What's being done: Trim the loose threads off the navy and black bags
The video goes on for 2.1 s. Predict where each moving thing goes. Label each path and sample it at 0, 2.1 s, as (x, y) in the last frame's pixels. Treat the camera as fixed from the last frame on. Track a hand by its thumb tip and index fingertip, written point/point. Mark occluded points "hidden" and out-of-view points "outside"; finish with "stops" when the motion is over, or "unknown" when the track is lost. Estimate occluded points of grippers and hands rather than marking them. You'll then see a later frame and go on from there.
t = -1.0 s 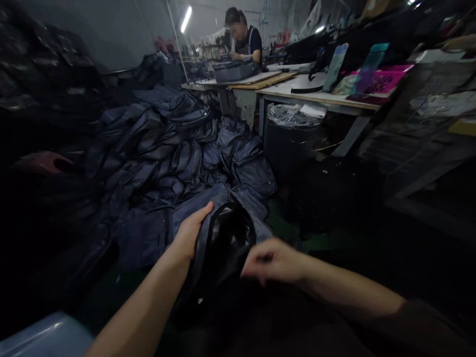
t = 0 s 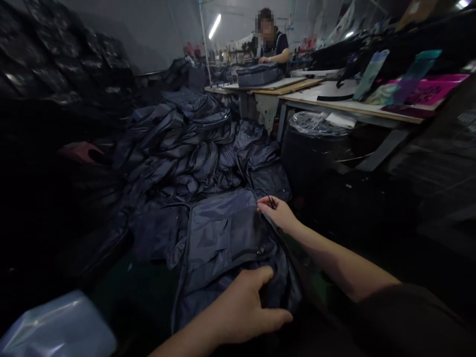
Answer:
black backpack with navy lining: (231, 258) (272, 241)
left hand: (292, 319)/(279, 303) (253, 208)/(254, 202)
right hand: (261, 208)/(260, 205) (328, 204)/(319, 212)

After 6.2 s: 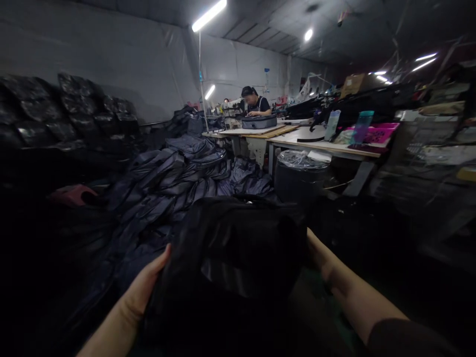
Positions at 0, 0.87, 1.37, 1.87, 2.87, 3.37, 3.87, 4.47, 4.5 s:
black backpack with navy lining: (231, 268) (211, 264) (206, 283) (204, 310) (215, 314) (215, 321) (224, 311) (230, 314) (229, 314)
small black thread snips: hidden hidden (274, 236) (272, 253) (267, 287) (268, 295) (267, 294) (268, 298) (268, 299)
left hand: (172, 243)/(188, 256) (157, 268)/(160, 264) (148, 297)/(159, 292) (150, 313)/(162, 312) unknown

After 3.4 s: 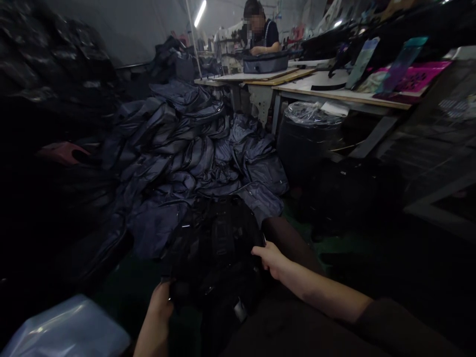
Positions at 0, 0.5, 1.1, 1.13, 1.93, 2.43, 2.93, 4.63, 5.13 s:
black backpack with navy lining: (216, 260) (223, 253) (229, 256) (228, 256) (229, 254) (235, 252) (220, 255) (180, 275) (183, 267)
small black thread snips: (265, 242) (264, 241) (265, 244) (265, 245) (265, 247) (266, 245) (267, 243) (262, 216) (262, 206)
right hand: (251, 253)/(254, 248) (253, 259)/(253, 250) (254, 262)/(258, 257) (254, 263)/(257, 258) (254, 264)/(255, 258) (257, 261)/(256, 255) (257, 258)/(262, 254) (252, 232)/(248, 225) (252, 220)/(263, 229)

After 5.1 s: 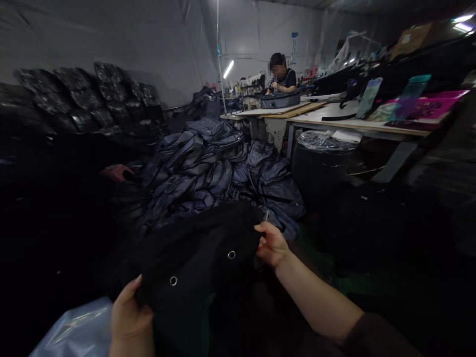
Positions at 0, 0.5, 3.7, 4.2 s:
black backpack with navy lining: (201, 263) (219, 256) (186, 273) (199, 278)
small black thread snips: (266, 218) (277, 214) (256, 240) (275, 234)
left hand: (147, 279)/(146, 272) (166, 267)/(170, 257) (134, 263)/(133, 265) (134, 269)/(133, 271)
right hand: (256, 229)/(266, 239) (271, 221)/(281, 227) (245, 240)/(245, 250) (262, 236)/(261, 239)

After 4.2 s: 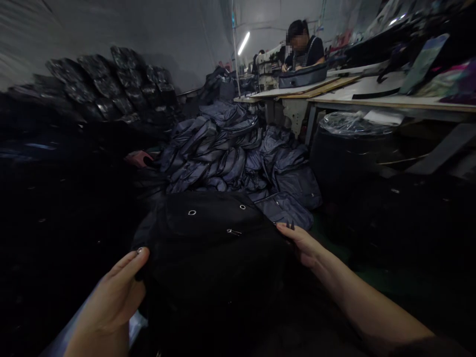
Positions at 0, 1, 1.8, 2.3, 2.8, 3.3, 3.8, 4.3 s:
black backpack with navy lining: (212, 263) (262, 253) (256, 243) (254, 245) (239, 250) (262, 253) (313, 231) (312, 230)
small black thread snips: (290, 226) (345, 226) (367, 222) (370, 221) (389, 203) (350, 161) (418, 139) outside
left hand: (151, 249)/(151, 251) (310, 213)/(288, 234) (191, 222)/(179, 241) (171, 224)/(172, 237) (161, 186)/(147, 215) (285, 161)/(256, 197) (210, 194)/(211, 211) (184, 152)/(177, 178)
right hand: (276, 227)/(275, 229) (334, 239)/(330, 229) (352, 231)/(354, 224) (354, 228)/(358, 224) (368, 209)/(364, 195) (327, 196)/(323, 180) unknown

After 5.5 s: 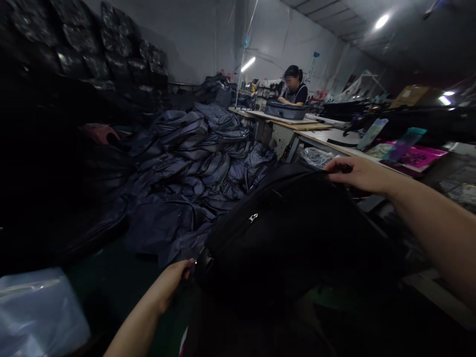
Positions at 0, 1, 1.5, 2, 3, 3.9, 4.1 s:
black backpack with navy lining: (290, 243) (289, 247) (314, 241) (316, 245) (302, 229) (246, 253) (253, 256)
small black thread snips: (344, 169) (359, 147) (374, 126) (352, 130) (436, 130) (289, 229) (275, 250)
right hand: (325, 177)/(324, 176) (288, 196)/(282, 198) (338, 137)/(339, 133) (333, 141)/(332, 136) (393, 130)/(403, 126) (277, 225)/(278, 226) (266, 246)/(264, 244)

